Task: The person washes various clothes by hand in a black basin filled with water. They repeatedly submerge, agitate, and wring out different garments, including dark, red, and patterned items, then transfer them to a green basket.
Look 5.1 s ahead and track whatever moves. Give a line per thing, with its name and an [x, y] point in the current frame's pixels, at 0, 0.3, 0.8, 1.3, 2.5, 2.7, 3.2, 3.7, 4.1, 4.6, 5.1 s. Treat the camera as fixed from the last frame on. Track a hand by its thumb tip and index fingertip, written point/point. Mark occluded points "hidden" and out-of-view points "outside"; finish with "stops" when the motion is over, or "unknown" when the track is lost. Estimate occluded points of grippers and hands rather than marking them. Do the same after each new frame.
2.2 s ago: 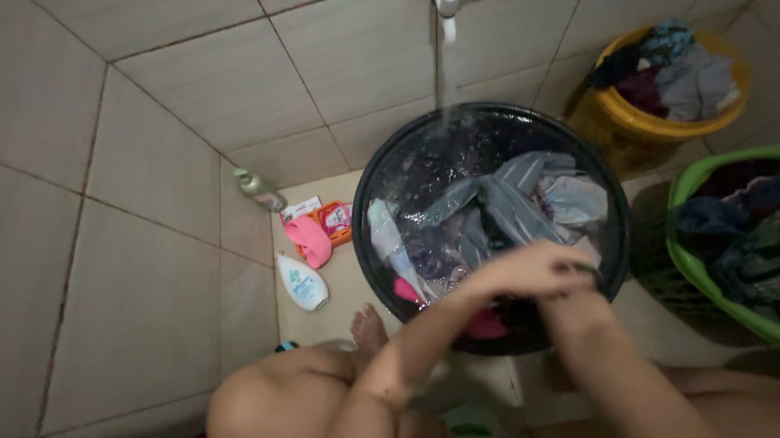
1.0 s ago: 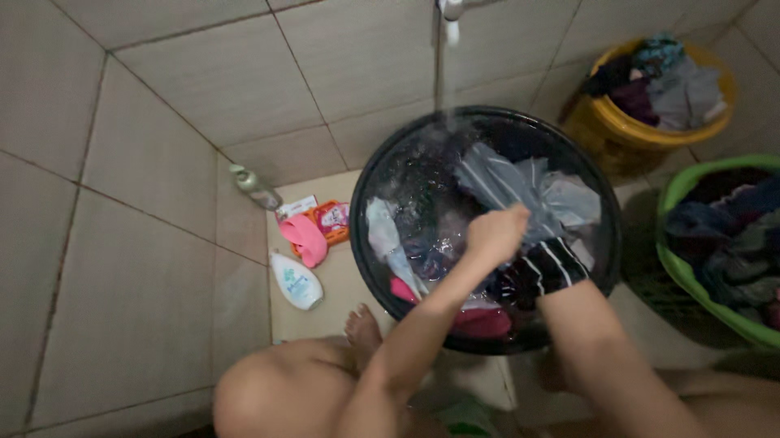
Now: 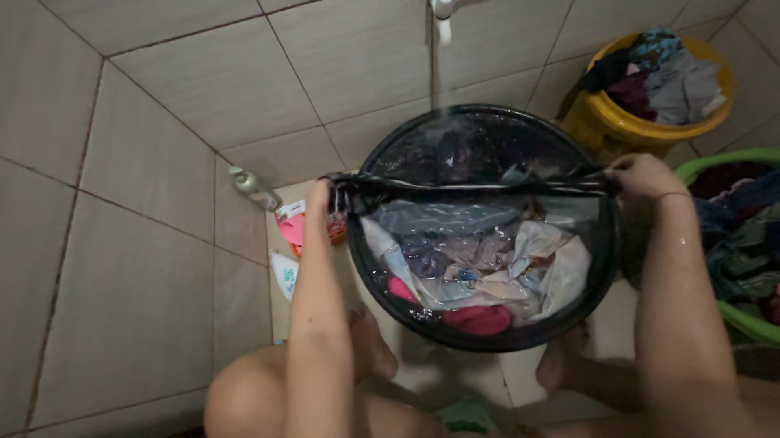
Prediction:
black garment with white stripes: [469, 190] [447, 181] [493, 192] [483, 192] [523, 241] [493, 231] [465, 201] [463, 212] [456, 206] [467, 157] [458, 156]
left hand: [339, 175]/[343, 180] [422, 146]/[423, 141] [462, 204]/[466, 212] [475, 170]/[473, 161] [571, 252]/[571, 228] [444, 174]/[441, 171] [388, 186]/[383, 192] [452, 228]/[439, 227] [457, 170]/[452, 170] [456, 172]/[429, 120] [441, 147]/[457, 142]
right hand: [584, 179]/[594, 161] [467, 200]/[474, 171] [499, 156]/[499, 157] [499, 183]/[493, 177] [489, 169]/[486, 159] [501, 164]/[497, 151] [557, 188]/[561, 167] [474, 239]/[484, 211] [462, 223]/[473, 187] [481, 141]/[477, 124] [518, 161]/[499, 166]

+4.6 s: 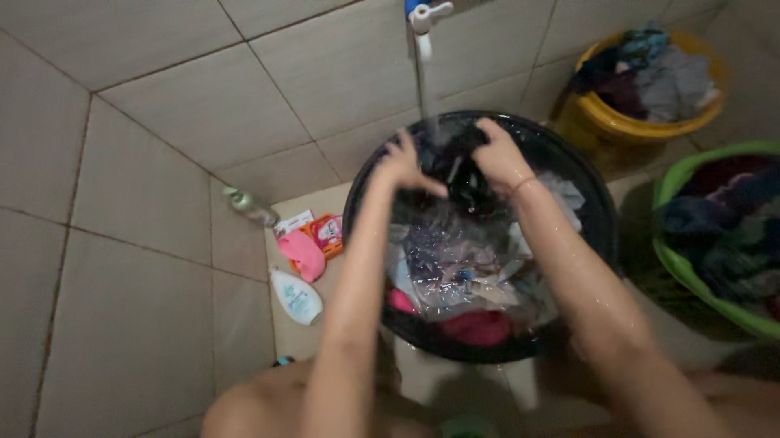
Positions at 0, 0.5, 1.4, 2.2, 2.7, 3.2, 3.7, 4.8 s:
black garment with white stripes: [456, 170] [449, 168] [452, 206] outside [733, 204] [713, 208] stops
left hand: [446, 186]/[418, 134] [432, 159]/[447, 154] [461, 181]/[459, 187] [738, 172]/[757, 110] [655, 232]/[665, 189] [458, 245]/[452, 237] [447, 234]/[437, 205] [439, 240]/[424, 238]
right hand: [470, 153]/[465, 137] [507, 173]/[490, 178] [431, 239]/[425, 227] outside [762, 184]/outside [485, 188]/[493, 157] [464, 208]/[462, 201] [490, 238]/[502, 225]

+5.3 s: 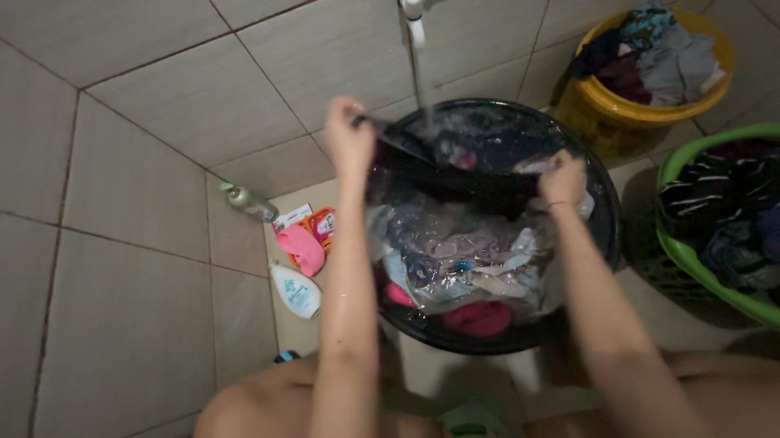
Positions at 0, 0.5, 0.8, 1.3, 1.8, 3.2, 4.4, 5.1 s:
black underwear with wide waistband: [448, 180] [456, 183] [470, 172] [479, 162] [457, 201] [456, 188] [484, 187] [628, 49]
left hand: [366, 125]/[360, 112] [438, 143]/[439, 155] [448, 148]/[454, 150] [388, 134]/[392, 136] [451, 242]/[445, 213] [429, 163]/[440, 159] [478, 160]/[480, 165] [466, 231]/[458, 201]
right hand: [551, 165]/[550, 160] [438, 224]/[452, 201] [486, 140]/[480, 159] [555, 114]/[549, 136] [461, 229]/[474, 213] [491, 159]/[460, 172] [487, 215]/[497, 203] [500, 151]/[499, 146]

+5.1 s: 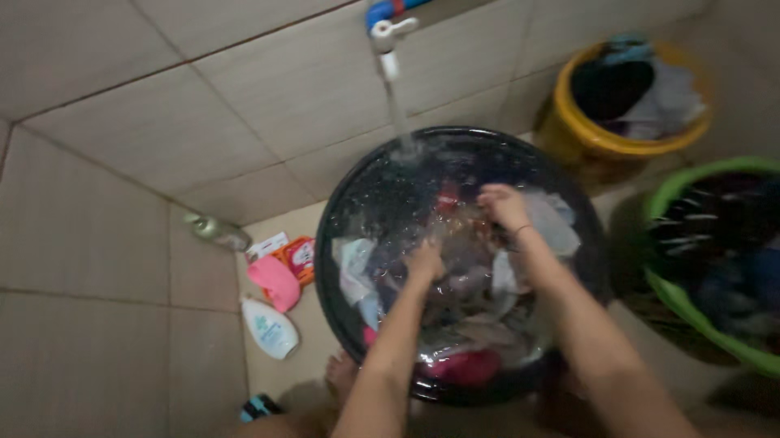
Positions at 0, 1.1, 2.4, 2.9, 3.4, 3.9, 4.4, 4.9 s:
small dark garment: hidden hidden [439, 269] [461, 205] [453, 237] [509, 218] [705, 107] [705, 107]
left hand: [453, 271]/[445, 238] [436, 301]/[421, 272] [425, 276]/[426, 264] [447, 229]/[439, 203] [463, 210]/[475, 207] [484, 204]/[473, 197] [465, 283]/[456, 259] [462, 292]/[449, 275]
right hand: [487, 189]/[486, 183] [436, 208]/[436, 179] [444, 268]/[445, 249] [487, 171]/[476, 175] [433, 240]/[430, 243] [504, 234]/[507, 224] [495, 221]/[494, 219] [392, 240]/[379, 213]

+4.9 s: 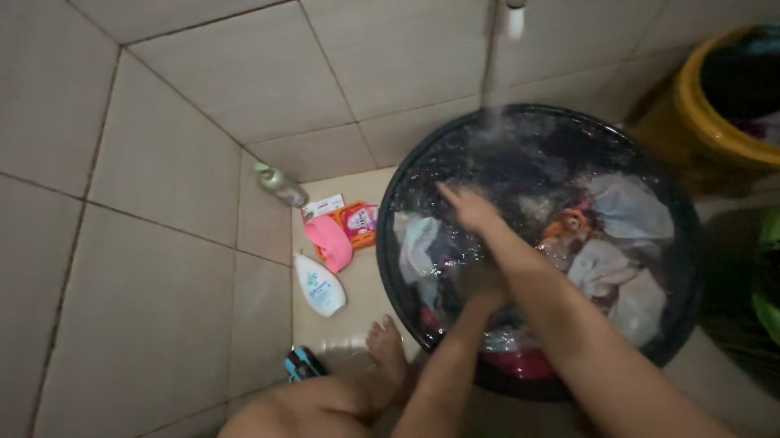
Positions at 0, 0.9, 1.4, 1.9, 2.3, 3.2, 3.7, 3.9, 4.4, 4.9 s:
black briefs: hidden [554, 191] [502, 234] [525, 189] [537, 201] [514, 208] [666, 167] [753, 107] stops
left hand: [516, 283]/[503, 264] [451, 152]/[453, 149] [487, 258]/[479, 230] [532, 238]/[513, 214] [533, 175]/[531, 156] [533, 186]/[525, 176] [534, 204]/[505, 196] [539, 228]/[517, 208] [504, 275]/[498, 254] [494, 270]/[493, 254]
right hand: [450, 217]/[441, 187] [678, 106]/[684, 121] [521, 250]/[533, 238] [590, 137]/[591, 137] [578, 184]/[543, 198] [498, 230]/[507, 224] [674, 177]/[663, 174] [733, 130]/[724, 140] [540, 191]/[545, 192] [499, 234]/[502, 211]

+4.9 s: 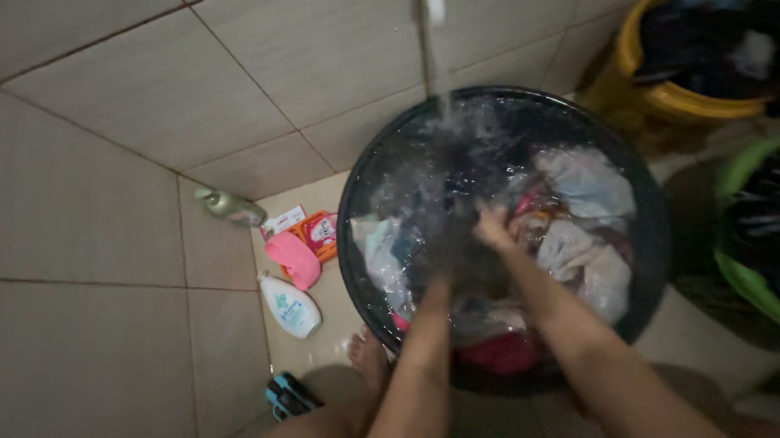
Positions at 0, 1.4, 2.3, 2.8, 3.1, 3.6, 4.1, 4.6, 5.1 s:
dark purple underwear: hidden [463, 216] [494, 226] [498, 200] [489, 218] [482, 206] [485, 247] [471, 242] [470, 224]
left hand: [472, 260]/[469, 244] [423, 161]/[413, 167] [433, 239]/[424, 197] [389, 183]/[378, 170] [401, 201]/[399, 193] [435, 174]/[471, 165] [397, 169]/[427, 169] [465, 260]/[452, 247] [383, 216]/[366, 197]
right hand: [473, 221]/[474, 196] [483, 231]/[495, 213] [565, 233]/[561, 195] [620, 188]/[626, 132] [582, 204]/[576, 168] [517, 221]/[495, 221] [548, 240]/[537, 221] [505, 280]/[506, 266] [599, 219]/[603, 201]

